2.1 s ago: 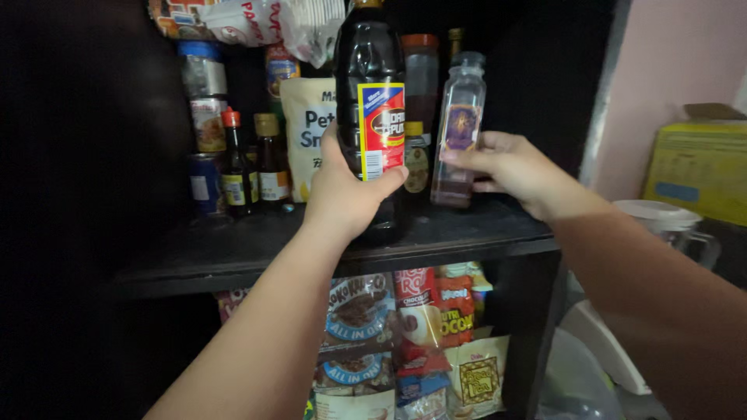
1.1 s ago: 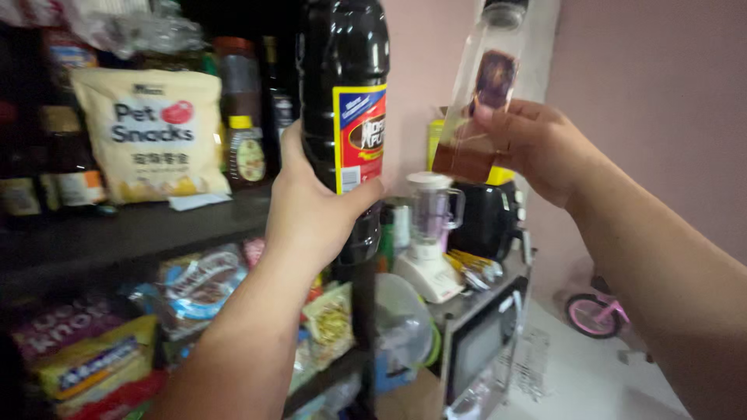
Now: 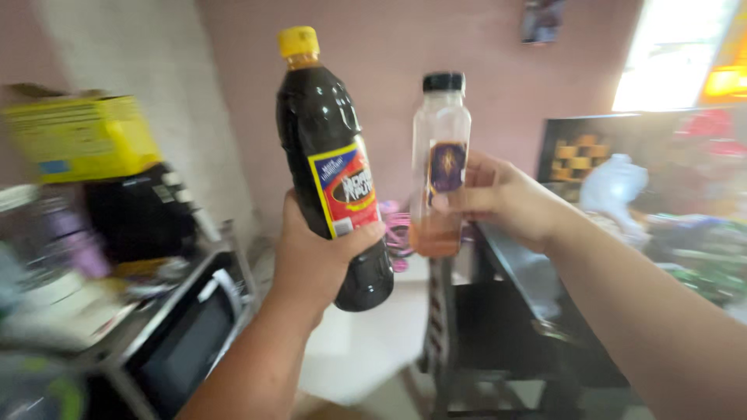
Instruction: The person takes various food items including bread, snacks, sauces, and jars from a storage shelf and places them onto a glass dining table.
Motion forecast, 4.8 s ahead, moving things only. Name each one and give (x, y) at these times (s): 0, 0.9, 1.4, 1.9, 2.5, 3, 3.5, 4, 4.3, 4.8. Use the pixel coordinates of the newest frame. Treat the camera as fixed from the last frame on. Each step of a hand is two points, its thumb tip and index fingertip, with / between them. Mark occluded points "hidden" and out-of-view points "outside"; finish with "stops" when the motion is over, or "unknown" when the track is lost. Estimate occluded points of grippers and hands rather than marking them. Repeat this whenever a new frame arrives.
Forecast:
large soy sauce bottle with yellow cap: (335, 181) (536, 195) (533, 210) (546, 204) (544, 218) (544, 218) (544, 218) hidden hidden hidden
clear bottle with purple label and black cap: (440, 167) (639, 211) (585, 217) (565, 224) (560, 225) (560, 225) hidden hidden hidden hidden
left hand: (377, 226)/(331, 185) (544, 233)/(511, 208) (542, 247)/(515, 229) (554, 240)/(535, 224) (544, 262)/(510, 232) (543, 238)/(525, 227) (448, 294)/(429, 281) outside outside outside
right hand: (438, 202)/(428, 175) (626, 236)/(631, 214) (575, 234)/(584, 221) (558, 244)/(563, 228) (573, 253)/(573, 245) (586, 246)/(575, 248) (484, 284)/(482, 285) (285, 384)/(290, 401) outside outside

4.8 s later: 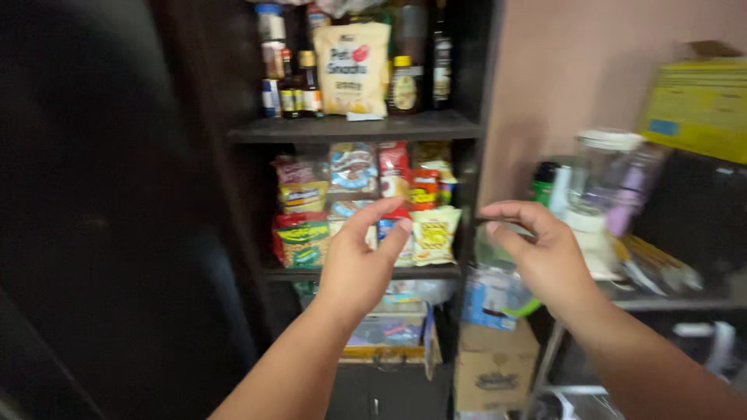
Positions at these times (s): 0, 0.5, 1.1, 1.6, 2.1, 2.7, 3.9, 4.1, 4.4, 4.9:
cream Pet Snacks bag: (351, 70) (351, 70) (351, 69) (369, 57) (352, 72) (320, 66) (293, 69) (295, 72) (300, 71) (307, 71)
small white and red sachet: (364, 117) (364, 117) (364, 117) (364, 117) (364, 117) (365, 117) (372, 117) (378, 100) (424, 61) (413, 74)
left hand: (406, 226)/(397, 202) (338, 163)/(330, 149) (311, 111)/(309, 101) (333, 104)/(328, 94) (336, 89)/(333, 88) (312, 82)/(312, 80) (295, 89)/(287, 83) (297, 92)/(289, 84) (301, 91)/(292, 84) (304, 91)/(299, 82)
right hand: (493, 231)/(488, 217) (407, 158)/(402, 146) (372, 51)/(397, 32) (380, 56)/(384, 51) (366, 55)/(367, 60) (373, 116)/(365, 109) (377, 123)/(367, 114) (385, 106)/(378, 96) (427, 55)/(424, 55) (397, 97)/(409, 88)

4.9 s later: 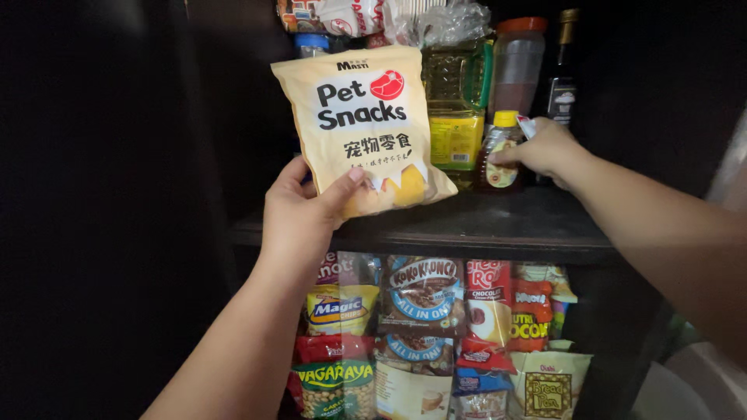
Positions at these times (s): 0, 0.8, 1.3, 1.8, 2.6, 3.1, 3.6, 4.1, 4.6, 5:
cream Pet Snacks bag: (362, 131) (415, 178) (718, 370) hidden hidden hidden hidden hidden hidden hidden
small white and red sachet: (526, 126) outside hidden hidden hidden hidden hidden hidden hidden hidden
left hand: (357, 172)/(344, 150) (403, 244)/(394, 212) outside/(625, 373) unknown
right hand: (493, 161)/(507, 145) (686, 219)/(681, 204) unknown

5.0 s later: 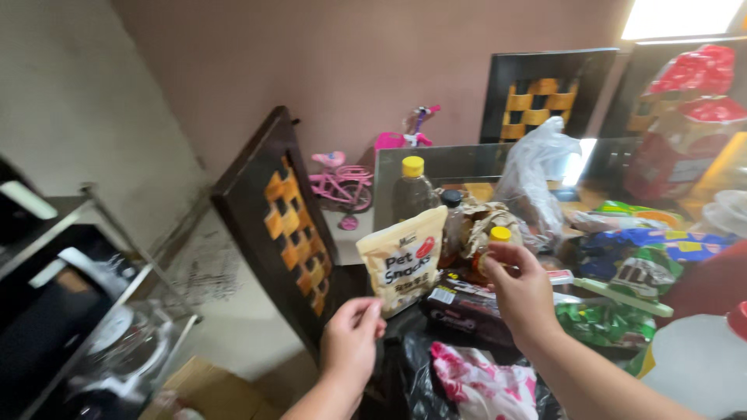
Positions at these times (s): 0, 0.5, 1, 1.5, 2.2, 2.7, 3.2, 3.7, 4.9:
left hand: (376, 308)/(381, 307) (290, 338)/(281, 304) outside unknown
right hand: (488, 260)/(490, 250) (365, 274)/(363, 263) outside unknown

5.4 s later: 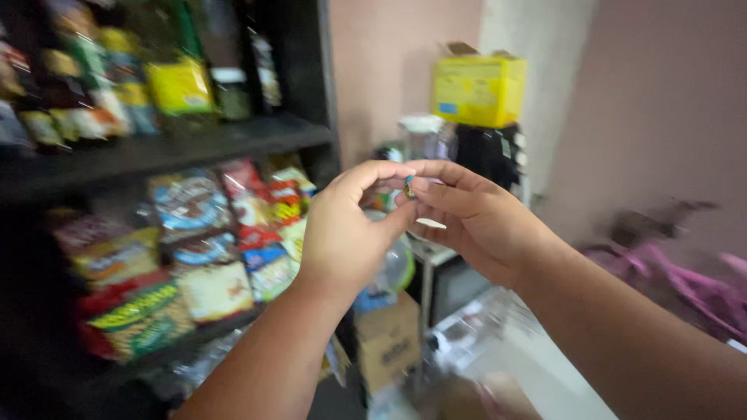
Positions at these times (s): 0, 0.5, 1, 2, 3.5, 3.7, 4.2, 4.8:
small blue wrapped candy: (410, 187) (615, 314) hidden hidden hidden hidden hidden hidden
left hand: (413, 203)/(409, 170) (611, 328)/(596, 296) unknown
right hand: (419, 183)/(403, 176) (620, 309)/(603, 289) unknown

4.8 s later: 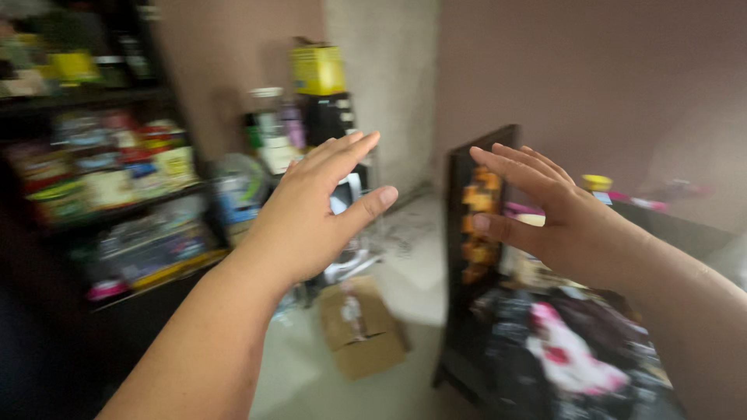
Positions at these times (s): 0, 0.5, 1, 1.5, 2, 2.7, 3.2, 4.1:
small amber bottle with gold cap: hidden outside outside outside outside outside (3, 44) (40, 26)
left hand: (392, 199)/(374, 136) (180, 203)/(142, 142) (167, 141)/(121, 97) (56, 116)/(14, 82) (14, 85)/outside outside outside outside
right hand: (477, 224)/(479, 150) (288, 207)/(277, 136) (228, 149)/(211, 98) (126, 131)/(110, 89) (65, 84)/(56, 65) (6, 48)/(3, 34) (4, 64)/(0, 45) (28, 39)/(28, 30)

